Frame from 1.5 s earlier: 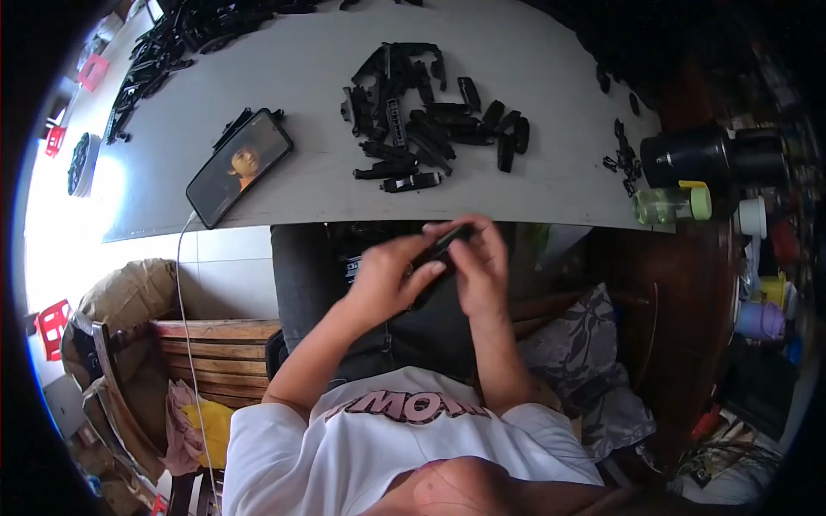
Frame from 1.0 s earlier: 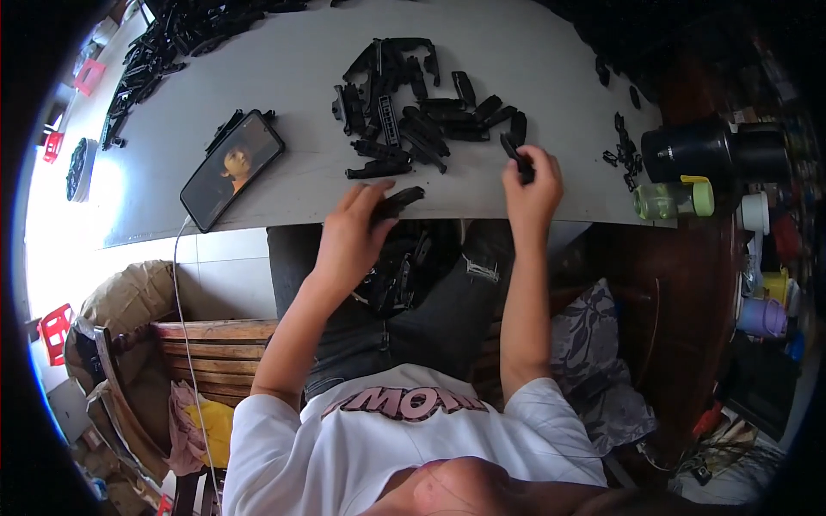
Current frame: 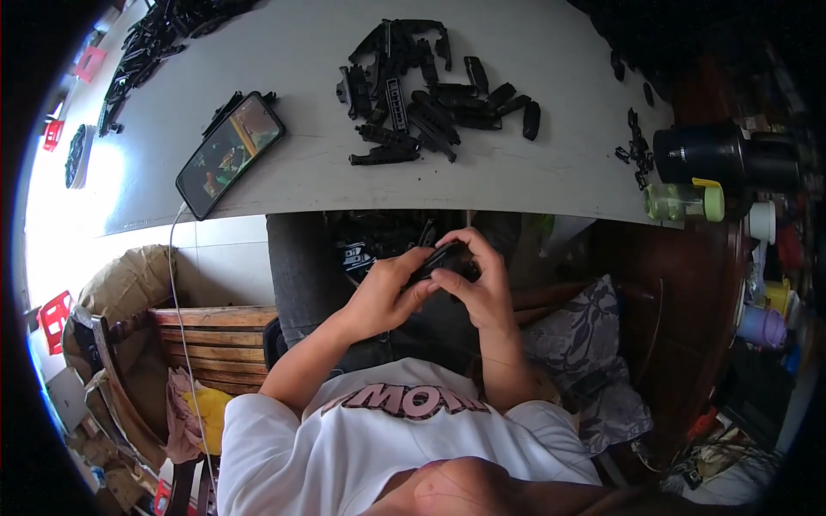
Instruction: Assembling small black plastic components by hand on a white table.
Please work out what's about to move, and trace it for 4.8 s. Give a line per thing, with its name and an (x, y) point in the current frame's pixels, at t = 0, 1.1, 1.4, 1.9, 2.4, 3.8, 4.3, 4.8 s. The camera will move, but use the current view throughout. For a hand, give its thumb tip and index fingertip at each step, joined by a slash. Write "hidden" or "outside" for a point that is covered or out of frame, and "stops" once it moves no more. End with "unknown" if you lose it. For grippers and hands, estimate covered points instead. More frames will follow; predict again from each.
long black plastic part: (385, 135) (389, 200) (401, 227) (414, 305) hidden hidden hidden hidden
black plastic cover: (530, 120) (419, 221) (443, 236) (430, 303) hidden hidden hidden hidden
long black plastic part: (385, 155) (385, 155) (385, 155) (385, 155) (385, 155) (351, 188) (371, 211) (417, 233)
black plastic cover: hidden hidden hidden hidden hidden (460, 175) (394, 236) (434, 223)
left hand: (436, 281)/(438, 254) (398, 225)/(385, 191) (407, 252)/(403, 216) (413, 320)/(418, 300) (407, 237)/(404, 214) (343, 193)/(354, 181) (370, 215)/(378, 203) (421, 249)/(426, 219)
right hand: (432, 272)/(440, 239) (423, 228)/(420, 205) (429, 242)/(435, 216) (423, 316)/(424, 290) (424, 217)/(434, 202) (474, 172)/(476, 161) (407, 222)/(402, 216) (425, 233)/(429, 200)

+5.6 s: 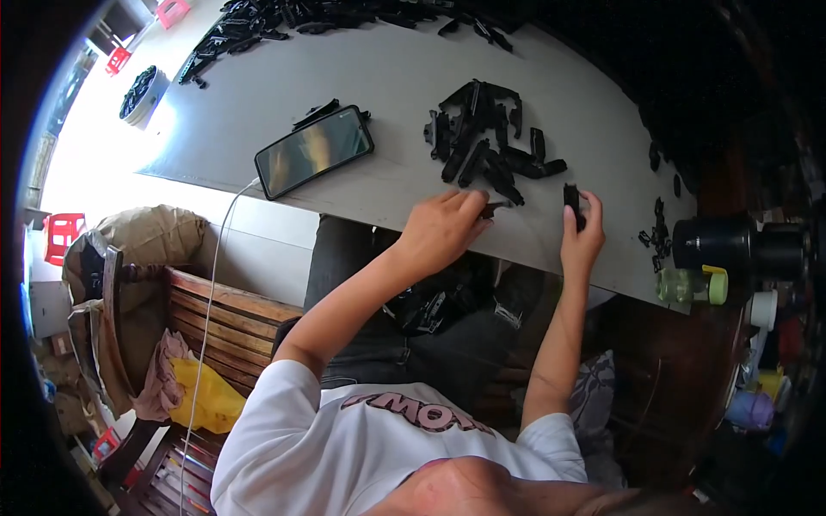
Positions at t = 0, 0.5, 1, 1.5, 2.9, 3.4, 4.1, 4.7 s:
long black plastic part: (488, 209) (488, 247) (486, 269) (480, 265) hidden hidden hidden hidden
black plastic cover: (573, 206) (493, 274) (500, 277) (497, 264) hidden hidden hidden hidden
long black plastic part: hidden hidden hidden hidden (468, 247) (444, 317) hidden hidden
black plastic cover: hidden hidden hidden hidden (487, 262) (455, 317) hidden hidden
left hand: (483, 223)/(482, 203) (491, 276)/(485, 232) (484, 290)/(490, 264) (484, 283)/(488, 260) (471, 273)/(470, 243) (435, 330)/(442, 308) (453, 277)/(461, 243) (450, 272)/(451, 232)
right hand: (569, 208)/(580, 193) (514, 269)/(492, 262) (492, 282)/(500, 235) (494, 268)/(500, 245) (480, 268)/(493, 249) (449, 320)/(453, 302) (485, 253)/(498, 242) (524, 236)/(528, 231)

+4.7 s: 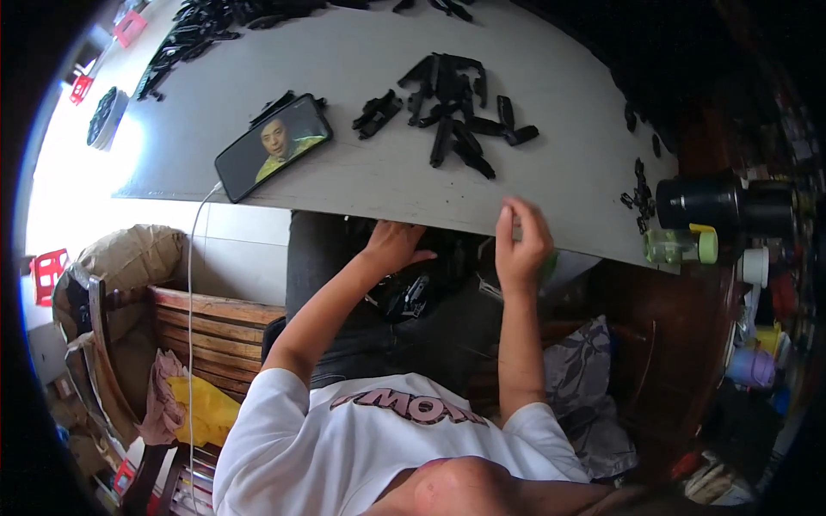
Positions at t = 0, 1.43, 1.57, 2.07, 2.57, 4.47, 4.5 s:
long black plastic part: (475, 161) (416, 219) (426, 222) (445, 233) hidden hidden hidden
black plastic cover: (521, 134) (461, 227) (443, 232) (463, 221) hidden hidden hidden
black plastic cover: (466, 139) (466, 139) (466, 139) (466, 139) (482, 145) hidden hidden
long black plastic part: (381, 119) (381, 119) (381, 119) (381, 119) (381, 119) (405, 119) (405, 126)
left hand: (431, 253)/(428, 212) (422, 235)/(425, 215) (435, 246)/(428, 216) (447, 242)/(448, 217) (433, 169)/(430, 145) (382, 147)/(386, 130) (383, 149)/(388, 133)
right hand: (501, 210)/(505, 204) (474, 216)/(469, 201) (449, 230)/(443, 218) (462, 217)/(465, 199) (477, 152)/(485, 125) (503, 143)/(506, 127) (502, 143)/(504, 127)

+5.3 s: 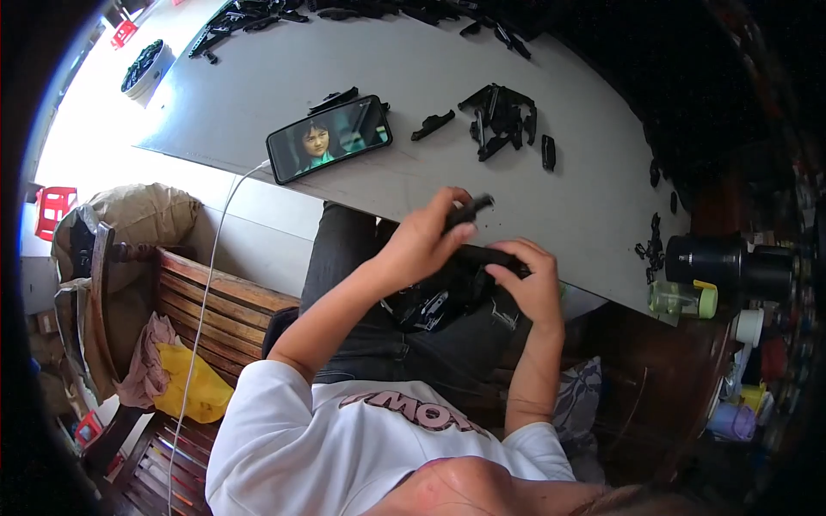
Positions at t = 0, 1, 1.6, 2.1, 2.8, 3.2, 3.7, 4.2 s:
long black plastic part: (466, 213) (440, 303) hidden hidden hidden hidden hidden hidden
black plastic cover: (493, 258) (455, 304) hidden hidden hidden hidden hidden hidden
long black plastic part: (432, 124) (432, 124) (432, 124) (432, 124) (466, 192) (479, 226) (482, 227) (486, 242)
black plastic cover: (549, 152) (549, 152) (549, 152) (549, 152) (498, 225) (494, 233) (493, 243) (501, 239)
left hand: (473, 235)/(461, 199) (426, 315)/(433, 294) (439, 265)/(440, 236) (455, 234)/(469, 215) (442, 197)/(456, 178) (463, 232)/(481, 220) (471, 234)/(478, 224) (480, 263)/(487, 240)
right hand: (492, 265)/(494, 250) (459, 307)/(462, 297) (468, 268)/(473, 260) (546, 159)/(558, 142) (510, 219)/(510, 209) (511, 227)/(506, 216) (503, 239)/(503, 227) (495, 243)/(501, 218)

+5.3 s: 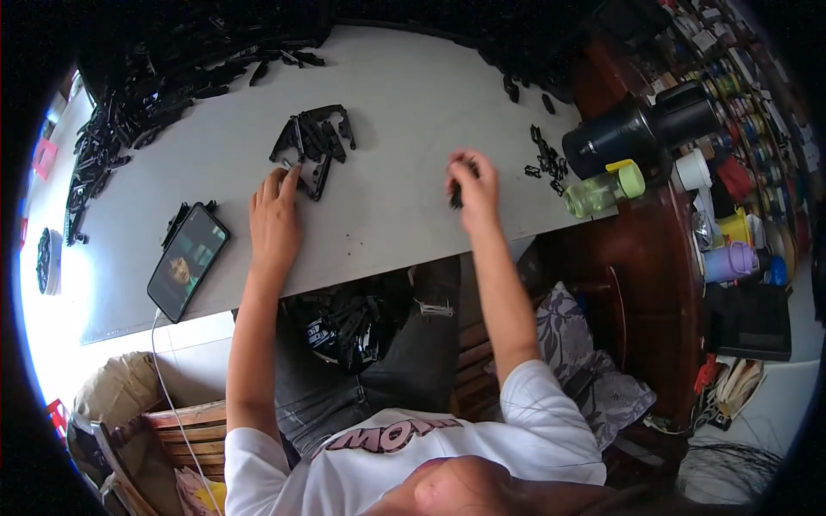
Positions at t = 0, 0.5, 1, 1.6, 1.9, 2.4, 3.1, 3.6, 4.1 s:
long black plastic part: (292, 172) (292, 172) (292, 172) (292, 172) (290, 191) (298, 208) (333, 278) hidden hidden
long black plastic part: (321, 177) (321, 177) (321, 177) (321, 177) (321, 177) (321, 177) (321, 177) (314, 171) (334, 201)
black plastic cover: hidden hidden hidden (380, 168) (370, 180) (376, 182) (361, 279) (399, 213) (409, 236)
black plastic cover: hidden hidden hidden hidden (379, 179) (378, 168) (375, 177) (379, 174) (371, 211)
left hand: (284, 204)/(295, 165) (291, 210)/(296, 173) (293, 209)/(298, 171) (300, 205)/(303, 172) (290, 203)/(296, 177) (304, 219)/(295, 197) (351, 292)/(343, 267) (327, 194)/(322, 181) (331, 215)/(323, 207)
right hand: (454, 164)/(451, 158) (503, 94)/(523, 80) (492, 92)/(495, 80) (393, 186)/(377, 162) (391, 188)/(389, 160) (384, 190)/(383, 174) (350, 274)/(353, 253) (395, 180)/(399, 176) (385, 203)/(387, 188)

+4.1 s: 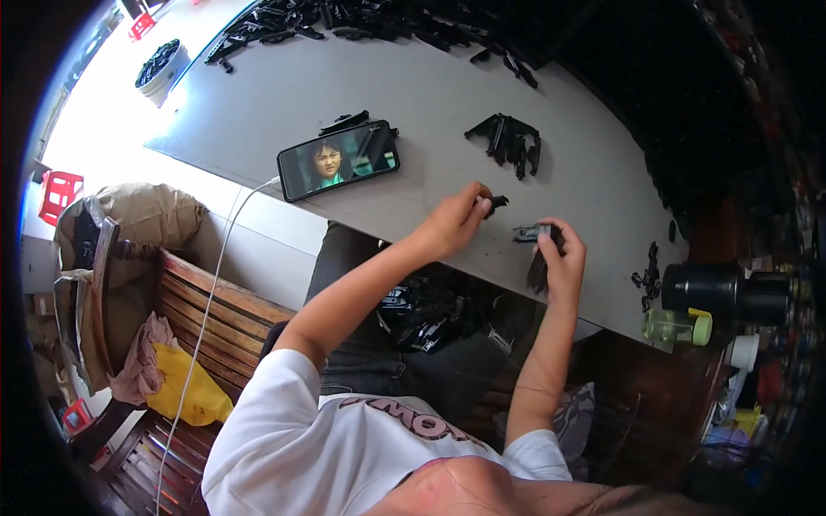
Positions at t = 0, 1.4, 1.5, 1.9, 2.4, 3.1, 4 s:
left hand: (488, 213)/(484, 202) (427, 282)/(433, 262) (427, 278)/(432, 258) (405, 244)/(411, 233) (424, 259)/(424, 241) (422, 255)/(422, 240) (406, 246)/(409, 233)
right hand: (537, 233)/(542, 223) (452, 292)/(462, 286) (445, 284)/(457, 272) (460, 289)/(468, 278) (455, 260)/(468, 245) (436, 248)/(443, 233) (498, 279)/(506, 271)

